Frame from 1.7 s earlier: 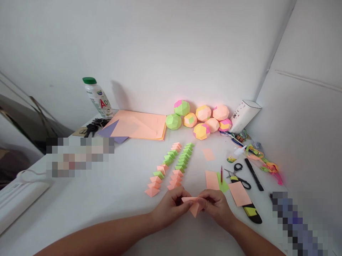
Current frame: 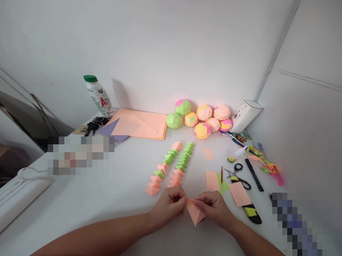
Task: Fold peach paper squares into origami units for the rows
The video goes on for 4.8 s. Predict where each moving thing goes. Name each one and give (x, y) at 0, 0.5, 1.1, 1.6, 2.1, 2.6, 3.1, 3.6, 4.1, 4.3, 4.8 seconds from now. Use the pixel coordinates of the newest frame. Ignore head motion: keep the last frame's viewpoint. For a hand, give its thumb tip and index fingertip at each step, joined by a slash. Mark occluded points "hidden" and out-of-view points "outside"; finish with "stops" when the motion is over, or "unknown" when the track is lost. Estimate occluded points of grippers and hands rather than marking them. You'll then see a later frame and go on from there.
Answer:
peach origami paper: (195, 211) (195, 212) (195, 208) (196, 203) (192, 205) (192, 204) (193, 202) (192, 204) stops
left hand: (187, 200)/(183, 208) (193, 202)/(188, 205) (189, 199)/(185, 202) (188, 188)/(184, 194) (190, 194)/(186, 192) (192, 203)/(194, 196) (193, 200)/(196, 201) (194, 202)/(192, 213) (194, 205)/(192, 213) (193, 204)/(191, 213) (193, 203)/(185, 215)
right hand: (195, 202)/(193, 208) (194, 202)/(193, 205) (202, 200)/(204, 203) (199, 197)/(203, 203) (198, 197)/(197, 195) (194, 203)/(196, 206) (198, 198)/(202, 202) (197, 200)/(199, 203) (197, 200)/(198, 201) (197, 199)/(199, 203) (199, 198)/(202, 206)

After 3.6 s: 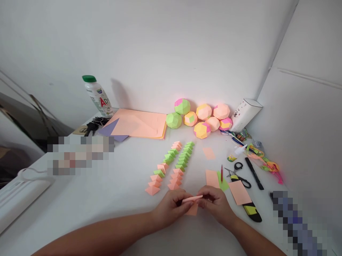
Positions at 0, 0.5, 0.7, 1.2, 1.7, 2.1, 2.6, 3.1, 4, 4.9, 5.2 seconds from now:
peach origami paper: (192, 203) (192, 204) (192, 204) (193, 205) (193, 205) (193, 207) (193, 208) (193, 210) (192, 211) (191, 202) (191, 199)
left hand: (194, 201)/(192, 211) (194, 204)/(192, 212) (193, 203)/(191, 212) (193, 202)/(185, 214) (195, 201)/(194, 206) (195, 201)/(191, 209) (194, 200)/(193, 208) (193, 200)/(191, 203) (192, 205)/(188, 207) (189, 192)/(181, 199) (186, 186)/(184, 192)
right hand: (197, 199)/(199, 201) (197, 199)/(198, 200) (197, 198)/(199, 202) (199, 197)/(202, 205) (198, 197)/(195, 204) (196, 201)/(190, 202) (196, 201)/(192, 203) (194, 202)/(191, 206) (193, 204)/(193, 206) (199, 196)/(201, 203) (200, 193)/(199, 198)

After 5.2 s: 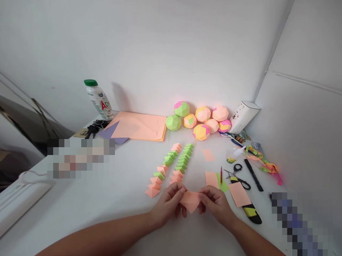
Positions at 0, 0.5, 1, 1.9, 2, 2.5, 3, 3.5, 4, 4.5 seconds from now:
peach origami paper: (191, 201) (192, 198) (192, 202) (192, 204) (192, 204) (191, 205) (191, 205) (191, 204) (191, 205) (191, 208)
left hand: (186, 188)/(184, 194) (191, 195)/(190, 187) (191, 199)/(194, 193) (192, 203)/(195, 194) (192, 203)/(195, 194) (192, 204)/(194, 196) (193, 204)/(193, 197) (192, 202)/(192, 195) (192, 202)/(195, 201) (191, 201)/(194, 206)
right hand: (200, 195)/(199, 199) (197, 198)/(195, 190) (195, 201)/(191, 191) (197, 199)/(195, 196) (197, 199)/(195, 196) (196, 201)/(194, 198) (196, 200)/(195, 200) (195, 201)/(193, 201) stops

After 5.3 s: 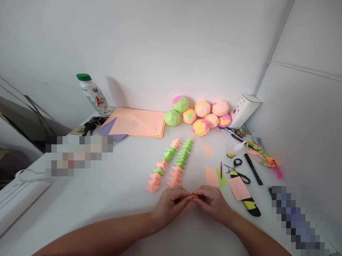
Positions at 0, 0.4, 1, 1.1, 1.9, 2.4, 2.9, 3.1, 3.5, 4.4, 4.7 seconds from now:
left hand: (191, 198)/(193, 202) (192, 197)/(194, 201) (191, 199)/(189, 208) (192, 199)/(190, 208) (191, 198)/(192, 205) (191, 199)/(192, 195) (188, 199)/(194, 197) (189, 198)/(193, 198) (191, 192)/(193, 194) (192, 198)/(192, 182) (192, 199)/(194, 190)
right hand: (193, 198)/(192, 200) (193, 197)/(192, 201) (194, 199)/(196, 205) (194, 199)/(197, 205) (195, 197)/(195, 203) (198, 195)/(203, 204) (199, 199)/(196, 204) (200, 198)/(197, 198) (201, 196)/(195, 199) (197, 196)/(196, 195) (196, 197)/(195, 195)

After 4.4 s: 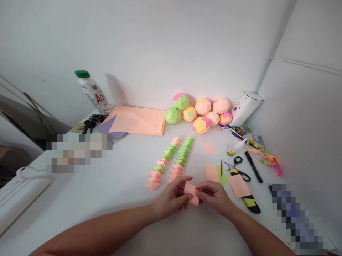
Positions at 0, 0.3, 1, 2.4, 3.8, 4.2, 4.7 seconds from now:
left hand: (193, 195)/(192, 180) (193, 196)/(194, 187) (192, 197)/(193, 190) (193, 195)/(195, 201) (190, 186)/(190, 201) (190, 186)/(191, 195) (189, 188)/(192, 192)
right hand: (197, 193)/(197, 192) (196, 194)/(195, 193) (196, 194)/(192, 194) (195, 193)/(193, 198) (201, 196)/(194, 196) (196, 202)/(192, 193) (199, 197)/(195, 198)

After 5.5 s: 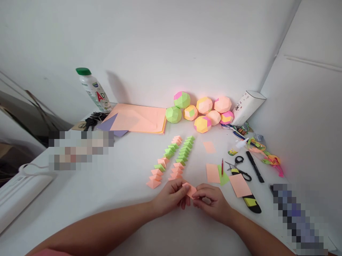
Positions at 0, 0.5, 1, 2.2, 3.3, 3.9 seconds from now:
left hand: (191, 184)/(188, 196) (193, 187)/(188, 198) (195, 189)/(191, 199) (195, 196)/(191, 193) (195, 192)/(190, 199) (196, 197)/(188, 201)
right hand: (195, 200)/(194, 202) (199, 200)/(191, 201) (198, 200)/(190, 202) (193, 193)/(196, 199) (193, 193)/(193, 197) (194, 198)/(196, 202)

